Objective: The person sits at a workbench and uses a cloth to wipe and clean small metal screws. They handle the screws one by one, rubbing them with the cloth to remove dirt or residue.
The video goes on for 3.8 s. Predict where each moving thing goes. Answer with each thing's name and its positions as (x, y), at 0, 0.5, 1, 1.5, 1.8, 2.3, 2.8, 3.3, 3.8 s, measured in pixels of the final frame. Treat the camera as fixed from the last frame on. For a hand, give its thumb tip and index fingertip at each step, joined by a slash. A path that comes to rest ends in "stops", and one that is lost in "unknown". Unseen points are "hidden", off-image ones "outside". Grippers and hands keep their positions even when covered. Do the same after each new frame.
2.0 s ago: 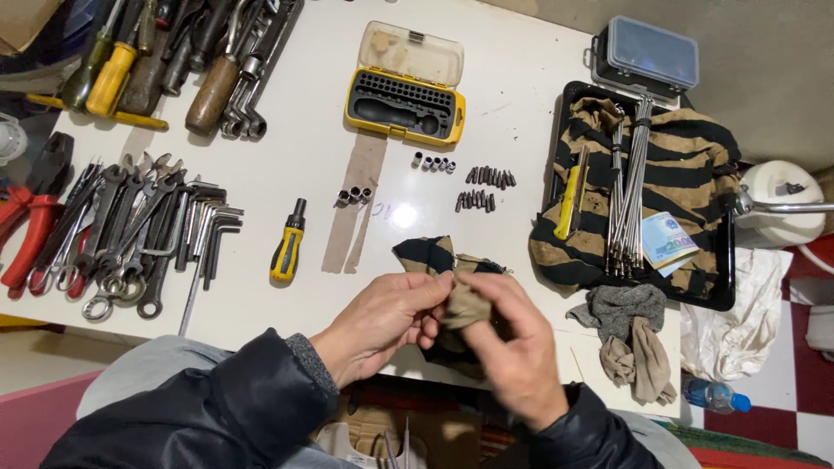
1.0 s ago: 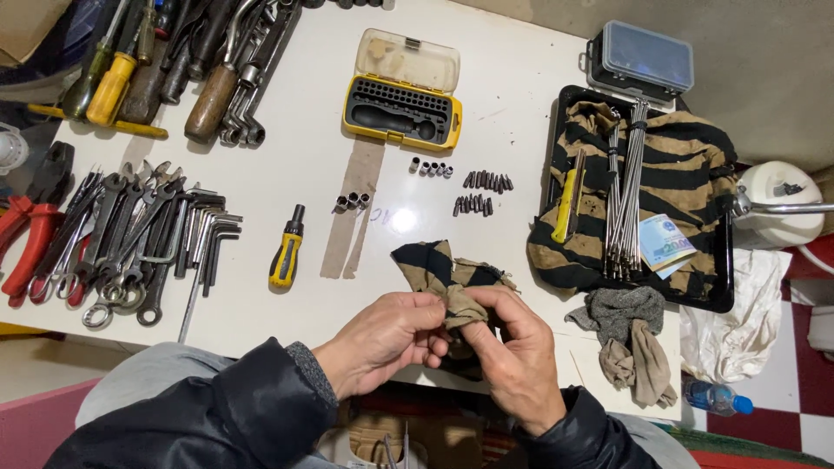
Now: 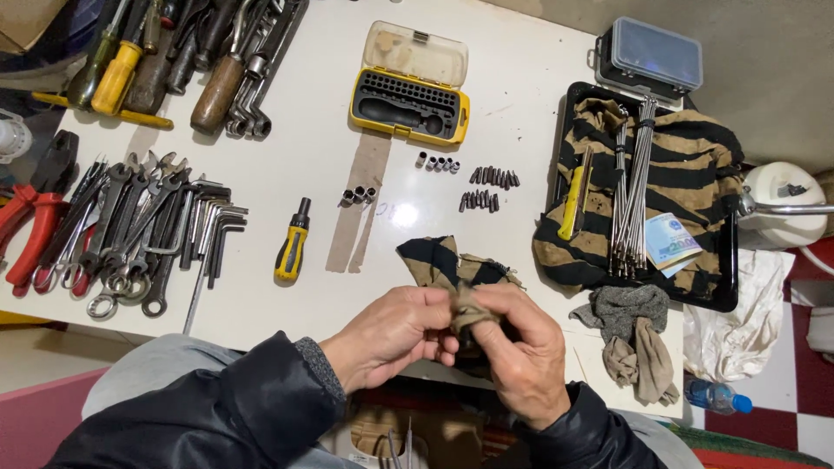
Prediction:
black and tan striped rag: (456, 287) (462, 283) (459, 287) (462, 291) (472, 294) (475, 297) (463, 292) (468, 298) (460, 285)
left hand: (458, 321)/(475, 321) (468, 299)/(478, 320) (457, 298)/(470, 305) (462, 296)/(455, 308) (466, 295)/(476, 297) (462, 289)/(472, 295) (461, 296)/(465, 307) (454, 280)/(460, 289) (466, 303)/(469, 318)
right hand: (478, 316)/(467, 300) (489, 302)/(483, 291) (467, 313)/(463, 284) (469, 311)/(461, 280) (496, 291)/(474, 275) (501, 284)/(486, 263) (474, 307)/(471, 286) (501, 314)/(480, 278) (479, 307)/(476, 303)

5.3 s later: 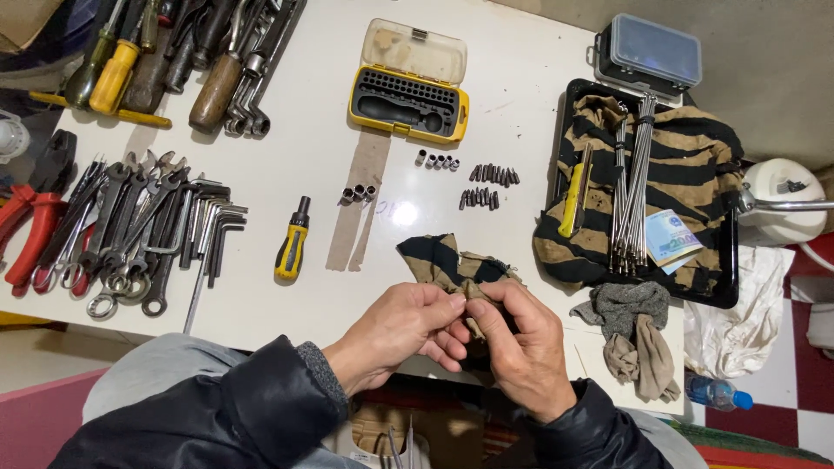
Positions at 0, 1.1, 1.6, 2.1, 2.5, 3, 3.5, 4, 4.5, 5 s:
black and tan striped rag: (459, 281) (460, 283) (466, 293) (460, 285) (462, 286) (465, 289) (466, 285) (474, 292) (464, 281) (469, 289)
left hand: (468, 299)/(461, 324) (463, 298)/(458, 326) (463, 307)/(467, 305) (458, 305)/(454, 321) (461, 307)/(463, 314) (456, 285)/(460, 304) (471, 301)/(463, 308) (466, 293)/(472, 299) (469, 297)/(476, 309) (468, 296)/(477, 305)
right hand: (477, 302)/(472, 302) (473, 313)/(470, 306) (480, 300)/(480, 295) (469, 314)/(470, 310) (472, 309)/(476, 310) (486, 300)/(486, 291) (494, 293)/(493, 279) (495, 292)/(497, 278) (485, 296)/(483, 281) (493, 291)/(498, 254)

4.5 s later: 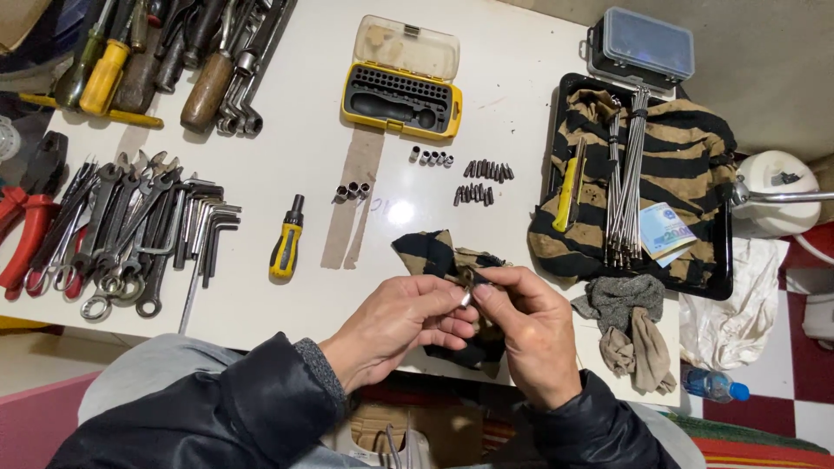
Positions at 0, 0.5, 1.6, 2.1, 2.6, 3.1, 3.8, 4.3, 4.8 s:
black and tan striped rag: (459, 276) (464, 284) (466, 295) (464, 294) (466, 293) (468, 301) (484, 322) (497, 312) (491, 299)
small silver metal socket: (465, 298) (469, 297) hidden hidden hidden (457, 293) (449, 277) (442, 294) (448, 292)
left hand: (464, 292)/(471, 304) (463, 291)/(472, 300) (454, 282)/(461, 291) (457, 302)/(457, 307) (464, 309)/(452, 317) (455, 287)/(450, 303) (442, 281)/(456, 276) (438, 289)/(450, 280) (445, 290)/(452, 278)
right hand: (480, 291)/(478, 276) (487, 286)/(493, 249) (488, 294)/(481, 276) (476, 310)/(475, 297) (481, 319)/(487, 312) (478, 302)/(475, 284) (523, 291)/(526, 270) (558, 273)/(561, 260) (534, 265)/(533, 249)

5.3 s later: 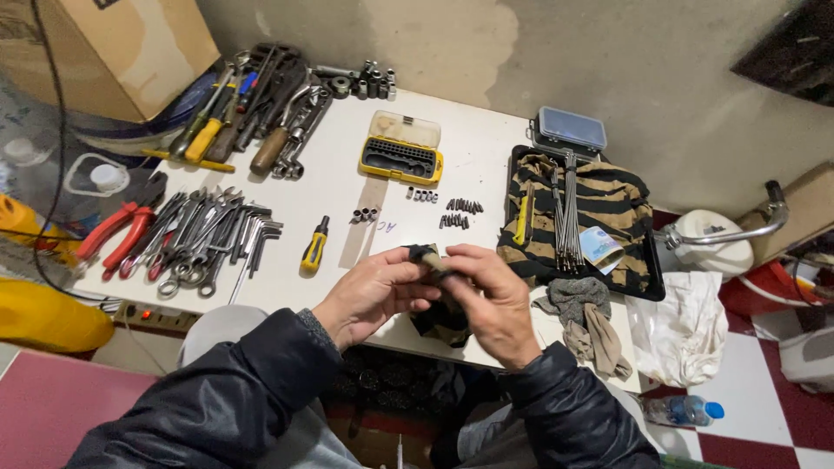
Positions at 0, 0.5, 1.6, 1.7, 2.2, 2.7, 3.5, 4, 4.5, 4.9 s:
black and tan striped rag: (440, 289) (455, 287) (448, 279) (449, 281) (442, 267) (440, 272) (441, 272) (442, 272) (445, 269) (448, 284)
small silver metal socket: (436, 267) (444, 268) (429, 283) (430, 283) hidden hidden hidden hidden hidden (420, 279)
left hand: (428, 267)/(433, 262) (436, 268)/(438, 268) (423, 280)/(428, 286) (424, 276)/(429, 283) (421, 281)/(426, 285) (427, 292)/(432, 294) (432, 305)/(423, 313) (433, 304)/(422, 312) (430, 296)/(419, 325) (415, 269)/(422, 274)
right hand: (445, 277)/(443, 259) (484, 254)/(481, 243) (465, 271)/(461, 260) (471, 267)/(463, 256) (440, 294)/(434, 280) (439, 300)/(436, 277) (445, 313)/(435, 312) (448, 314)/(441, 312) (442, 313)/(436, 317) (464, 283)/(463, 268)

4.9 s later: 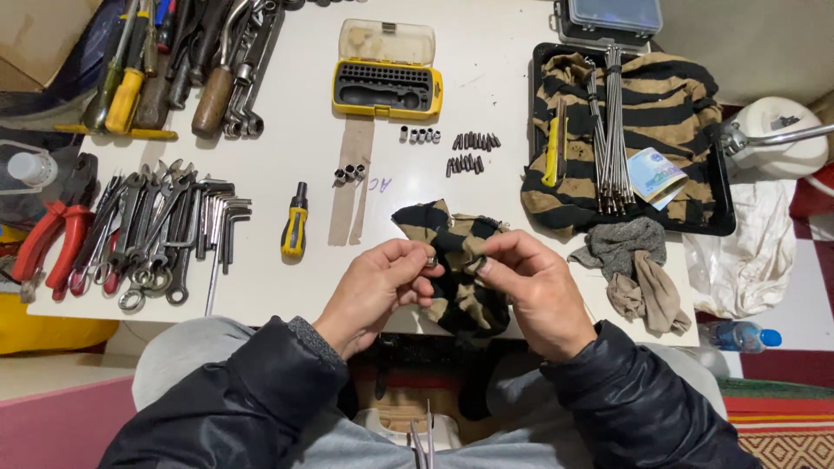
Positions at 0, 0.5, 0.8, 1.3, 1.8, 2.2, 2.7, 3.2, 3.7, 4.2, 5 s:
black and tan striped rag: (461, 266) (452, 251) (461, 267) (484, 259) (456, 258) (454, 244) (451, 240) stops
small silver metal socket: (430, 261) (428, 260) (426, 260) (419, 251) hidden hidden hidden (456, 280) (453, 276) (454, 273) hidden
left hand: (423, 251)/(432, 254) (437, 271)/(442, 273) (422, 251)/(426, 251) (408, 241)/(421, 248) (433, 263)/(436, 269) (449, 274)/(452, 274) (442, 269)/(452, 274) (450, 272)/(456, 277) (449, 267)/(460, 273) (452, 271)/(459, 276) (444, 266)/(455, 274)
right hand: (479, 263)/(477, 246) (450, 286)/(449, 274) (482, 249)/(483, 235) (512, 227)/(514, 208) (457, 254)/(455, 244) (463, 267)/(456, 259) (457, 263)/(451, 253) (473, 253)/(468, 243) (464, 257)/(459, 245) (475, 257)/(466, 244) (452, 269)/(446, 255)

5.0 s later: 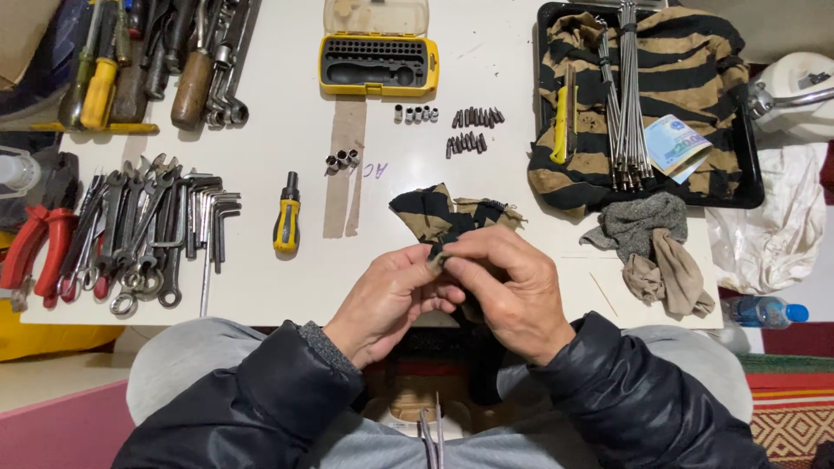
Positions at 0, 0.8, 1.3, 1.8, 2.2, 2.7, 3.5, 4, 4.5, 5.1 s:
black and tan striped rag: (448, 227) (452, 229) (449, 229) (450, 229) (452, 230) (449, 233) (454, 234) (457, 236) (460, 242) (460, 245)
left hand: (445, 255)/(458, 264) (441, 248)/(455, 249) (443, 251)/(457, 250) (438, 246)/(454, 246) (443, 245)/(456, 247) (438, 247)/(453, 249) (446, 261)/(442, 248) (439, 260)/(439, 247) (444, 259)/(452, 260) (446, 271)/(455, 279)
right hand: (453, 259)/(446, 245) (461, 251)/(455, 236) (463, 251)/(455, 237) (464, 251)/(457, 238) (470, 241)/(462, 226) (473, 241)/(464, 228) (459, 253)/(450, 244) (456, 262)/(458, 249) (466, 270)/(463, 261) (465, 295)/(460, 282)

